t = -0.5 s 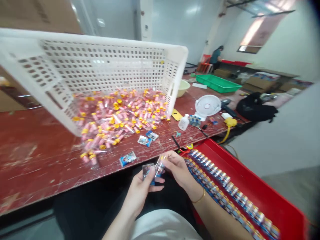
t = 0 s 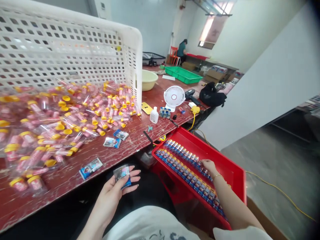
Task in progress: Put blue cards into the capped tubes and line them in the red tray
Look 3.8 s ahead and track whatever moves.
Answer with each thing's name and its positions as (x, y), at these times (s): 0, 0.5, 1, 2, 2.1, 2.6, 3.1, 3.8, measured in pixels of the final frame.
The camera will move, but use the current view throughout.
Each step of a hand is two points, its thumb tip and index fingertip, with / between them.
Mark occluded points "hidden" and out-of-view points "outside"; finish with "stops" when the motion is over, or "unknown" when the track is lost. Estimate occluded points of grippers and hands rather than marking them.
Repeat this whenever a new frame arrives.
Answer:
stack of blue cards: (122, 176) (102, 189) (64, 208) (71, 205) (76, 203) (82, 201) (79, 197) (109, 195)
yellow-capped tube: hidden hidden (92, 136) (86, 163) (85, 166) (91, 172) (93, 192) (130, 165)
left hand: (129, 172)/(132, 167) (109, 181)/(116, 179) (72, 195)/(86, 189) (88, 198)/(88, 195) (91, 198)/(90, 194) (98, 195)/(96, 193) (89, 183)/(105, 182) (112, 178)/(122, 178)
right hand: (202, 155)/(202, 156) (148, 147)/(148, 145) (91, 140)/(88, 133) (87, 169)/(92, 154) (88, 173)/(88, 160) (93, 175)/(93, 164) (89, 222)/(91, 182) (135, 156)/(137, 154)

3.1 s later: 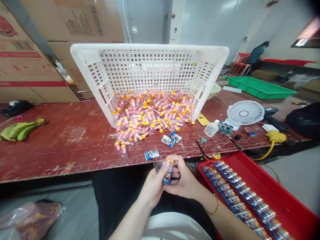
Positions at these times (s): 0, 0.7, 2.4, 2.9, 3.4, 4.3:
stack of blue cards: (160, 169) (176, 180) hidden hidden hidden (61, 142)
yellow-capped tube: (169, 171) (193, 164) hidden hidden hidden hidden
left hand: (169, 162)/(175, 168) (181, 167)/(184, 172) unknown
right hand: (164, 190)/(168, 163) (201, 158)/(200, 158) unknown

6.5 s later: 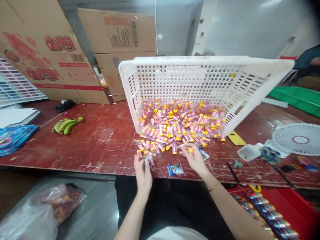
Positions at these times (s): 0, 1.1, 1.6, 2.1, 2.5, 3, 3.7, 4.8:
stack of blue cards: (150, 161) (203, 216) (198, 215) (205, 212) (205, 211) (213, 208) (217, 212) (190, 205)
yellow-capped tube: (187, 150) (237, 202) (215, 211) (218, 212) (220, 212) outside hidden hidden
left hand: (148, 160)/(150, 158) (221, 229)/(211, 221) (216, 214)/(212, 208) (224, 219)/(220, 213) (225, 218)/(221, 213) (231, 219)/(223, 207) (229, 216)/(220, 205) (208, 219)/(197, 210)
right hand: (185, 150)/(185, 147) (236, 195)/(240, 190) (219, 209)/(218, 200) (211, 230)/(218, 203) (213, 231)/(220, 204) outside outside (218, 191)/(221, 183)

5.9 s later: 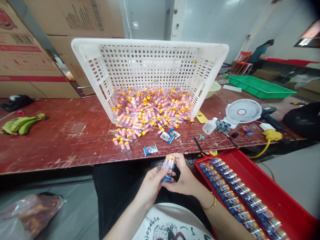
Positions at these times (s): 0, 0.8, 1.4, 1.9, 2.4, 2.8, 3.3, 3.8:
stack of blue cards: (160, 169) (170, 166) (173, 169) (163, 169) (155, 166) (162, 171) (165, 174) (164, 175)
yellow-capped tube: (169, 168) (221, 166) (292, 226) hidden hidden hidden hidden hidden
yellow-capped tube: hidden hidden hidden hidden (157, 127) (173, 147) (167, 157) (166, 169)
left hand: (169, 167)/(173, 169) (173, 159)/(175, 161) (179, 164)/(176, 164) (164, 162)/(166, 165) (155, 161)/(158, 163) (167, 172)/(162, 172) (170, 175)/(166, 168) (165, 158)/(171, 161)
right hand: (165, 182)/(170, 159) (232, 163)/(228, 164) (291, 210)/(293, 212) (175, 132)/(173, 132) (156, 131)/(152, 126) (169, 150)/(173, 146) (163, 161)/(168, 149) (161, 195)/(165, 159)

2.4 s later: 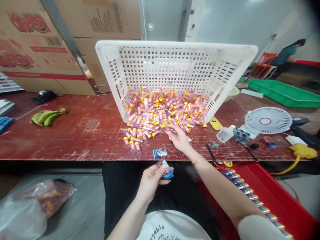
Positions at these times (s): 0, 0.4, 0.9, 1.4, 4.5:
stack of blue cards: (166, 170) (174, 177) (177, 180) (176, 181) hidden
yellow-capped tube: (169, 129) (189, 153) (181, 163) (178, 175) hidden
left hand: (166, 165)/(169, 167) (180, 179)/(174, 177) (183, 182)/(178, 174) (177, 163)/(183, 167) (156, 152)/(155, 147)
right hand: (168, 133)/(164, 127) (184, 156)/(188, 152) (177, 167)/(183, 155) (172, 202)/(178, 164) (178, 145)/(175, 144)

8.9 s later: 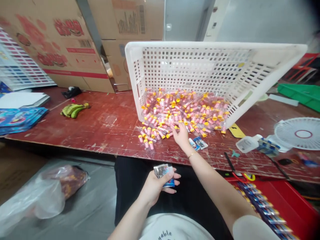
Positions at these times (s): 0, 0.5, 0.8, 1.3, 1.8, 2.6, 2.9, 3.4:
second stack of blue cards: (165, 175) (184, 183) (183, 181) (187, 184) (188, 182) (192, 176) (192, 178) (203, 185)
yellow-capped tube: (173, 127) (208, 171) (209, 168) (205, 177) (213, 167) (207, 180) (209, 181) outside
left hand: (175, 172)/(175, 170) (197, 184)/(194, 185) (197, 184)/(193, 186) (200, 183)/(199, 183) (206, 193)/(199, 189) (208, 178)/(208, 180) (210, 184)/(208, 182) (216, 187)/(212, 180)
right hand: (172, 128)/(173, 126) (215, 170)/(220, 165) (215, 171)/(219, 169) (195, 177)/(199, 181) (212, 161)/(214, 159) (196, 195)/(207, 173) (200, 196)/(211, 177) outside

